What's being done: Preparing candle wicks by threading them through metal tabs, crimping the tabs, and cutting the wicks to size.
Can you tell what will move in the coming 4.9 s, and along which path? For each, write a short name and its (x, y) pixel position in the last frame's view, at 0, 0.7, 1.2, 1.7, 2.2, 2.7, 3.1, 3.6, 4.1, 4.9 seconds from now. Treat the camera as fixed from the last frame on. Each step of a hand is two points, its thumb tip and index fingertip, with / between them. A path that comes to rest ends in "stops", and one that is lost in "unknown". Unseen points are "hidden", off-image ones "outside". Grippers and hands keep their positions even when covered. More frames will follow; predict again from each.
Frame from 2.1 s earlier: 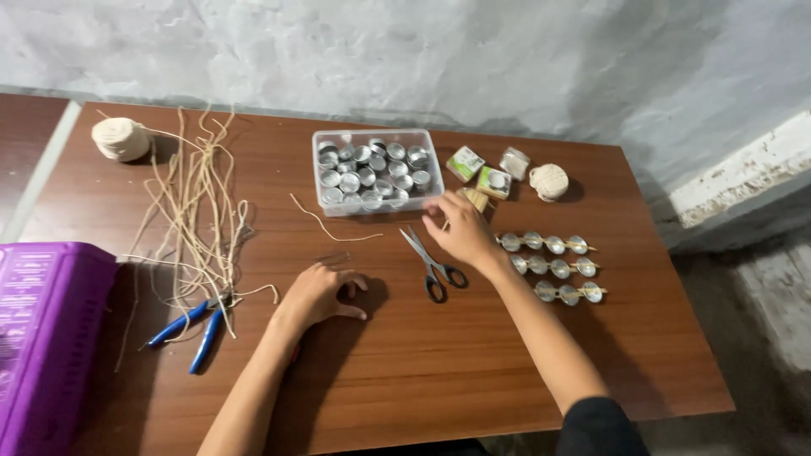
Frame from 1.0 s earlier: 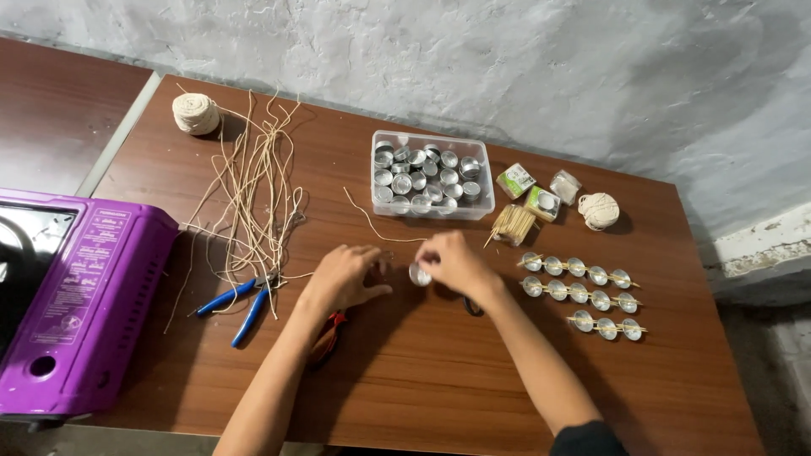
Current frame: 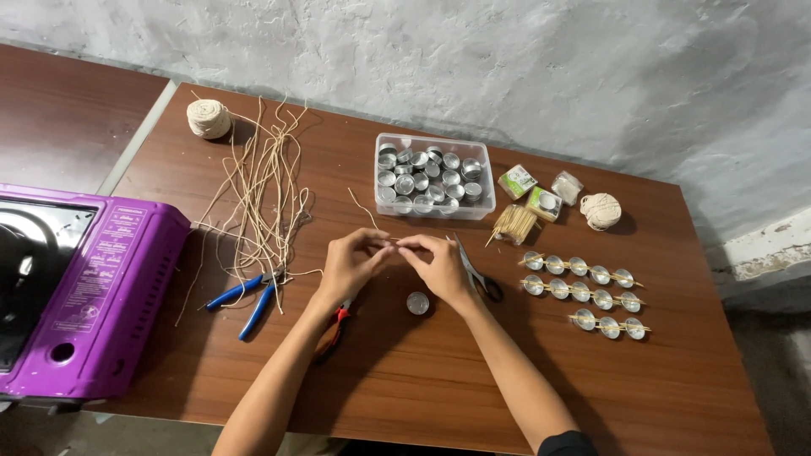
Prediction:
black-handled scissors: (471, 271) (471, 271) (471, 271) (471, 271) (470, 269) (467, 285) (438, 277) (430, 275) (434, 272) (441, 279)
thin rubber band: (394, 244) (404, 249) (409, 251) (400, 249) (400, 253) (398, 253) (415, 268) (416, 268) (415, 269) (418, 277)
left hand: (394, 255)/(391, 237) (399, 245)/(399, 237) (403, 254)/(403, 246) (399, 250)/(400, 243) (403, 255)/(398, 245) (404, 255)/(398, 241) (415, 269)/(407, 259) (414, 268)/(411, 261) (408, 265)/(408, 263) (411, 275)/(412, 266)
right hand: (401, 249)/(395, 243) (413, 255)/(409, 247) (423, 245)/(421, 242) (433, 254)/(435, 238) (477, 301)/(490, 279) (470, 330)/(463, 303) (437, 307)/(423, 290) (426, 305)/(418, 291) (424, 299)/(422, 303) (434, 308)/(425, 303)

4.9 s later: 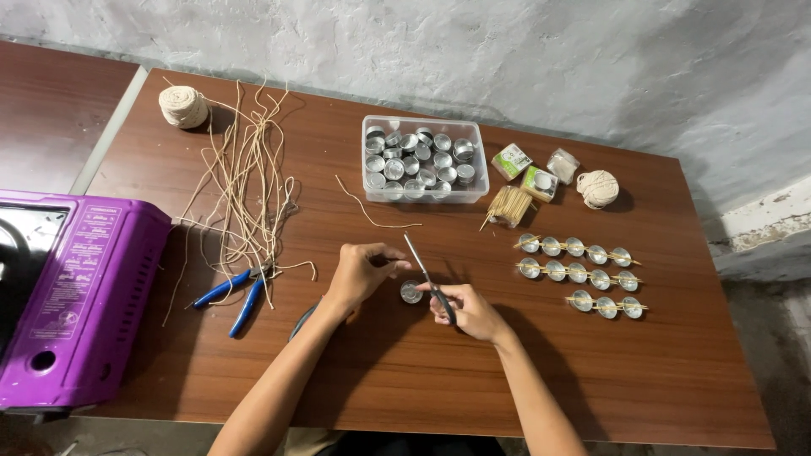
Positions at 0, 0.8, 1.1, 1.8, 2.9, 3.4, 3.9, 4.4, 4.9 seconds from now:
black-handled scissors: (428, 277) (455, 278) (457, 313) stops
thin rubber band: (411, 267) (403, 260) (410, 261) (407, 256) (413, 251) (412, 248) (422, 236) (413, 241) (405, 246)
left hand: (403, 266)/(403, 256) (403, 262)/(388, 241) (406, 270)/(400, 244) (409, 253)/(403, 246) (407, 252)/(403, 244) (404, 250)/(405, 249) (372, 231)/(388, 241) (347, 229)/(339, 238) (389, 244)/(382, 229)
right hand: (428, 299)/(419, 293) (463, 295)/(470, 282) (416, 266)/(411, 256) (410, 268)/(409, 259) (421, 258)/(420, 253) (433, 247)/(432, 242) (427, 244)/(423, 235) (421, 237)/(424, 233) (408, 248)/(407, 251)

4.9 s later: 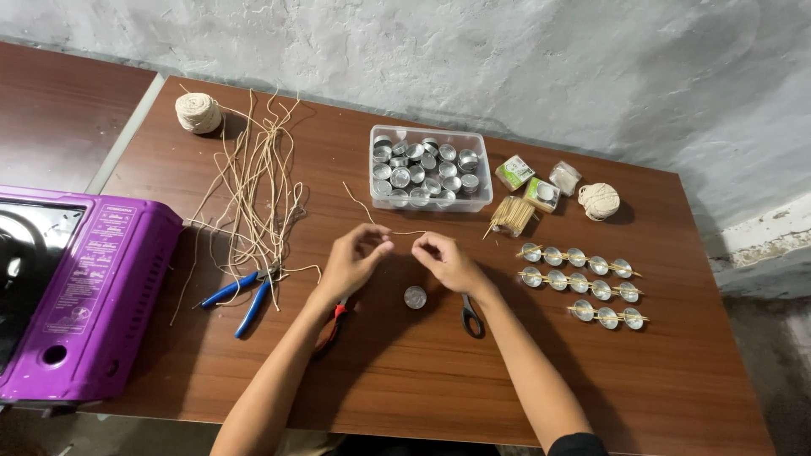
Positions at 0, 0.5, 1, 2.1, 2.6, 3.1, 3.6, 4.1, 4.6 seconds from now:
pair of wooden toothpicks: (489, 231) (489, 231) (489, 231) (457, 254) (461, 252) (461, 252) (457, 253) stops
thin rubber band: (411, 250) (396, 253) (394, 255) (373, 236) (373, 237) (374, 237) (379, 237) (380, 237) (394, 245)
left hand: (395, 247)/(389, 232) (396, 244)/(398, 245) (387, 239)/(388, 243) (373, 225)/(374, 226) (374, 226)/(377, 226) (375, 227)/(378, 227) (381, 231)/(382, 227) (384, 233)/(385, 228) (399, 243)/(399, 235)
right hand: (414, 252)/(412, 255) (398, 259)/(398, 268) (403, 257)/(402, 270) (463, 254)/(465, 250) (494, 225)/(494, 221) (488, 224)/(494, 227) (466, 251)/(466, 249) (469, 256)/(472, 252) (455, 265)/(459, 263)

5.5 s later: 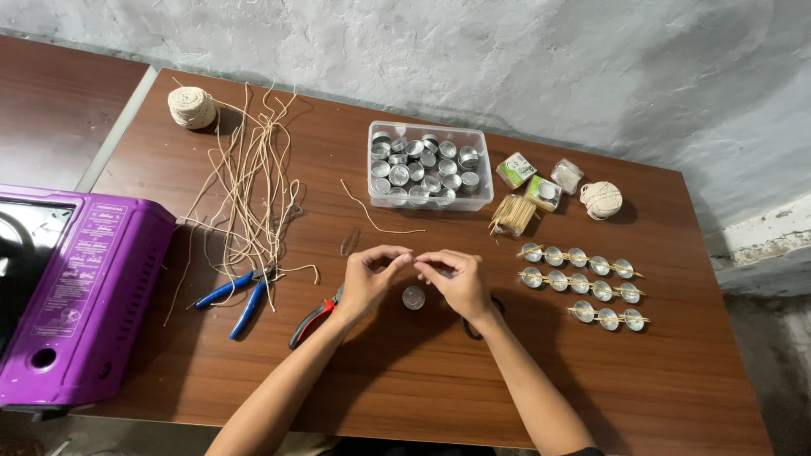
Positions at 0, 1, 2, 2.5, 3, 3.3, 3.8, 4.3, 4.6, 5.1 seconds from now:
pair of wooden toothpicks: (416, 260) (415, 262) (417, 259) (416, 257) (420, 253) (421, 265) (404, 277) (421, 260) (424, 255) (420, 273)
left hand: (412, 256)/(411, 250) (415, 261)/(412, 259) (420, 260)/(419, 254) (420, 264)/(420, 254) (428, 274)/(424, 251) (415, 261)/(409, 252) (408, 261)/(407, 261) (413, 261)/(414, 264) (421, 265)/(416, 266) (406, 263)/(399, 269)
right hand: (418, 264)/(415, 259) (416, 263)/(414, 256) (428, 259)/(418, 257) (434, 261)/(416, 258) (439, 258)/(426, 253) (426, 264)/(416, 261) (415, 274)/(406, 274) (429, 263)/(421, 260) (432, 258)/(426, 252) (426, 273)/(416, 273)

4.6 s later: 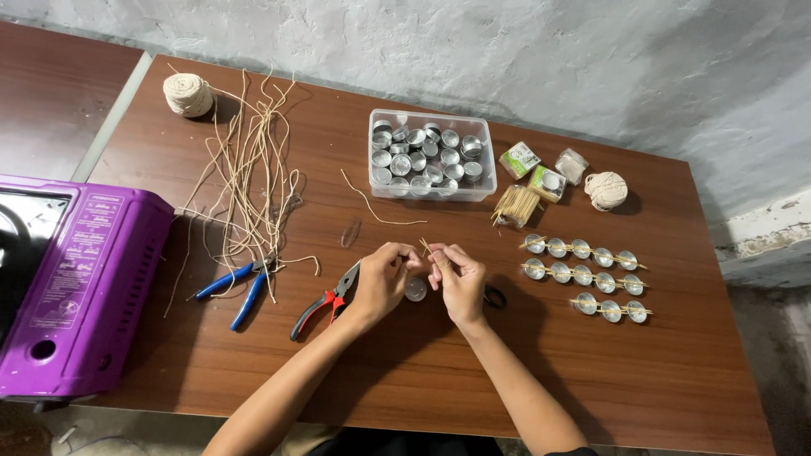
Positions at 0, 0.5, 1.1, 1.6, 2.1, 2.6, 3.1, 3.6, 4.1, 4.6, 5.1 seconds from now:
pair of wooden toothpicks: (426, 247) (422, 265) (406, 274) (423, 255) (416, 256) (412, 271) (415, 269) (416, 254) (419, 262) (413, 268) (417, 270)
thin rubber band: (423, 256) (409, 259) (408, 269) (421, 259) (412, 258) (408, 266) (414, 269) (415, 257) (410, 259) (408, 266) (416, 269)
left hand: (423, 258)/(418, 258) (408, 255)/(400, 261) (409, 262)/(407, 259) (418, 261)/(416, 261) (407, 259)/(407, 260) (398, 263)/(398, 264) (412, 267)/(411, 264) (407, 261)/(407, 261) (395, 258)/(395, 257) (404, 267)/(399, 266) (416, 266)/(417, 266)
right hand: (434, 250)/(428, 244) (428, 265)/(418, 265) (413, 274)/(410, 276) (434, 253)/(427, 257) (426, 256)/(418, 254) (420, 271)/(413, 271) (417, 268)/(414, 271) (425, 259)/(418, 258) (419, 265)/(420, 263) (424, 271)/(419, 269) (419, 269)/(418, 273)

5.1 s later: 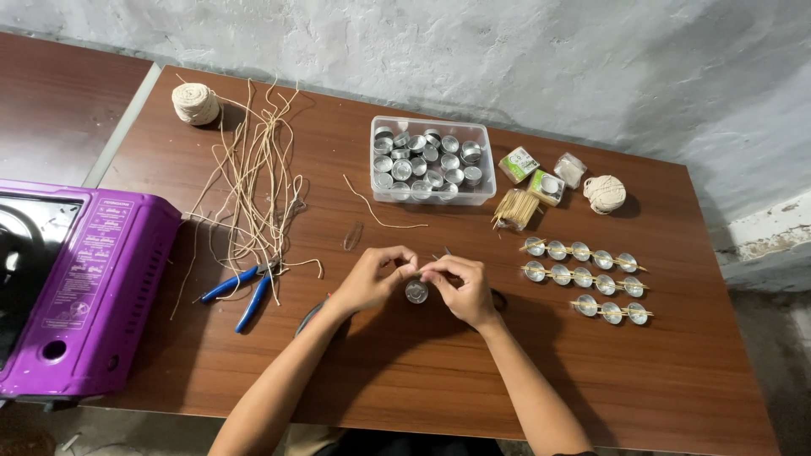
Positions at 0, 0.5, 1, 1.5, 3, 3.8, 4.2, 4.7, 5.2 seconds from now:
black-handled scissors: (498, 300) (498, 300) (498, 300) (498, 300) (498, 300) (498, 300) (460, 285) (468, 291) (465, 264)
pair of wooden toothpicks: (418, 271) (428, 250) (424, 267) (424, 260) (428, 268) (421, 266) (406, 258) stops
thin rubber band: (417, 270) (430, 255) (424, 268) (423, 260) (427, 268) (421, 267) hidden hidden hidden
left hand: (418, 266)/(418, 267) (424, 259)/(431, 253) (433, 272)/(427, 263) (424, 260)/(420, 257) (423, 269)/(422, 264) (414, 265)/(414, 262) (393, 261)/(382, 254) (410, 232)/(407, 222) (414, 218)/(413, 217)
right hand: (421, 270)/(419, 273) (435, 253)/(430, 254) (425, 264)/(421, 265) (426, 263)/(420, 262) (425, 280)/(422, 274) (428, 274)/(424, 263) (453, 290)/(456, 274) (476, 321)/(483, 293) (459, 293)/(461, 274)

